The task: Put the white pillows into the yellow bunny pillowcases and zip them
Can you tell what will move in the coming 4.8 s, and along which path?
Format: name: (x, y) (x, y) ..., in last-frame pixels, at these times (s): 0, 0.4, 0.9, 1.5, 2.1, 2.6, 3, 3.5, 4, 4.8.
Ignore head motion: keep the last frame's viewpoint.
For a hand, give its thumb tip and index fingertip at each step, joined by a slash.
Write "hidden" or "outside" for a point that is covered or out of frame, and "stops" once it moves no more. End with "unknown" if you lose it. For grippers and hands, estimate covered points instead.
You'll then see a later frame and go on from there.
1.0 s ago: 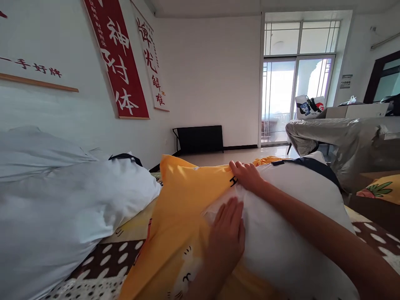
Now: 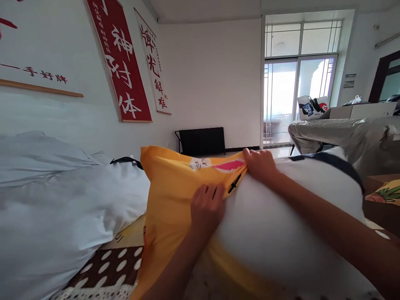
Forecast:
white pillow with navy stripe: (281, 221) (300, 209) (319, 219) (319, 220) (304, 215) (273, 201) (288, 195) (277, 194) (279, 196) (286, 212)
yellow bunny pillowcase: (181, 204) (205, 189) (215, 214) (213, 207) (196, 192) (172, 195) (174, 195) (178, 192) (183, 197) (179, 213)
left hand: (216, 189)/(223, 187) (235, 207)/(232, 202) (191, 200)/(191, 191) (192, 199)/(187, 195) (165, 146)/(152, 156) (223, 202)/(230, 186) (215, 184)/(221, 178) (220, 173)/(224, 169) (236, 191)/(239, 189) (254, 215)/(257, 210)
right hand: (249, 157)/(247, 156) (259, 179)/(253, 178) (274, 215)/(258, 209) (247, 178)/(252, 183) (268, 177)/(275, 183) (245, 161)/(243, 162) (246, 186)/(238, 174) (230, 192)/(223, 181) unknown

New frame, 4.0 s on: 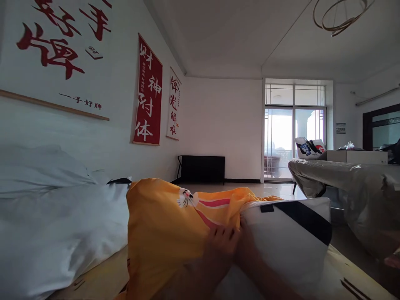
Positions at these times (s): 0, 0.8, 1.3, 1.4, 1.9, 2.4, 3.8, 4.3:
white pillow with navy stripe: (278, 246) (286, 269) (274, 269) (272, 269) (270, 266) (265, 279) (272, 251) (303, 290)
yellow bunny pillowcase: (175, 233) (166, 254) (176, 248) (175, 252) (169, 245) (171, 248) (169, 241) (167, 249)
left hand: (232, 233)/(235, 231) (250, 269)/(254, 262) (175, 214)/(170, 213) (174, 218)/(169, 220) (158, 208)/(150, 222) (162, 200)/(157, 208) outside (258, 270)/(235, 260)

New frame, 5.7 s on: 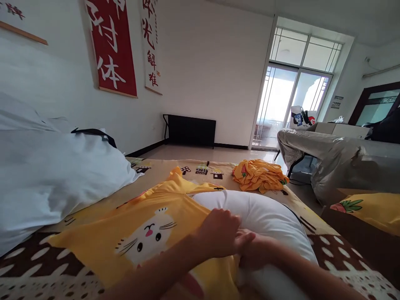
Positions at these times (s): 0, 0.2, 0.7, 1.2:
white pillow with navy stripe: hidden (260, 224) (269, 232) (269, 232)
yellow bunny pillowcase: (159, 229) (159, 232) (168, 237) (175, 236)
left hand: (250, 237)/(235, 235) (215, 248)/(216, 252) (230, 226)/(215, 216) (214, 204)/(202, 207)

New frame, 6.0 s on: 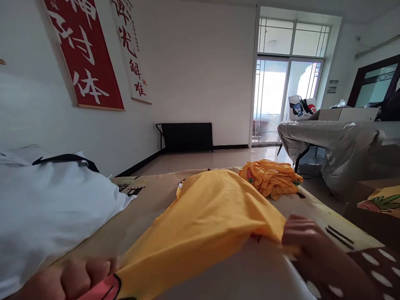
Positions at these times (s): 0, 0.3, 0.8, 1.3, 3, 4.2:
yellow bunny pillowcase: (209, 221) (210, 228) (214, 223) (215, 222) (216, 227) (213, 190)
right hand: (291, 246)/(284, 255) (309, 276)/(303, 276) (246, 228)/(253, 233) (256, 212)/(257, 221) (282, 288)/(276, 276) (261, 161)/(257, 161)

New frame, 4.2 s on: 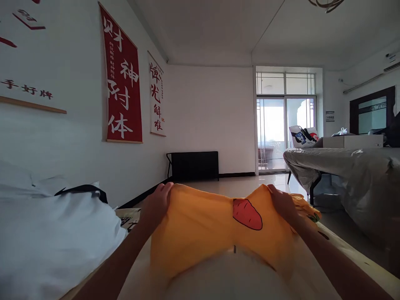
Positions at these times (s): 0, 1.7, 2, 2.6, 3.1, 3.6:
white pillow with navy stripe: (228, 279) (239, 297) outside outside outside outside
yellow bunny pillowcase: (222, 225) (224, 234) stops
left hand: (170, 190)/(174, 186) (138, 290)/(151, 256) outside outside outside outside
right hand: (271, 191)/(267, 191) (327, 245)/(315, 228) (296, 259)/(287, 264) outside outside outside

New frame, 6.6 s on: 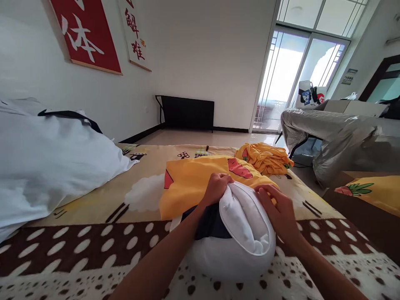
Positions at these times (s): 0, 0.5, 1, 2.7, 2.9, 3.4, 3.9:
white pillow with navy stripe: (230, 233) (234, 211) (229, 236) (224, 210) (225, 217) (228, 233) (234, 215)
yellow bunny pillowcase: (197, 183) (197, 183) (197, 183) hidden (211, 166) (218, 169) (215, 168)
left hand: (231, 178)/(233, 184) (232, 162)/(232, 168) (242, 188)/(233, 193) unknown
right hand: (260, 193)/(253, 194) (229, 176)/(238, 174) (249, 217)/(247, 220) (230, 188)/(215, 181) (230, 202)/(213, 194) (230, 217)/(217, 206) (239, 190)/(235, 190)

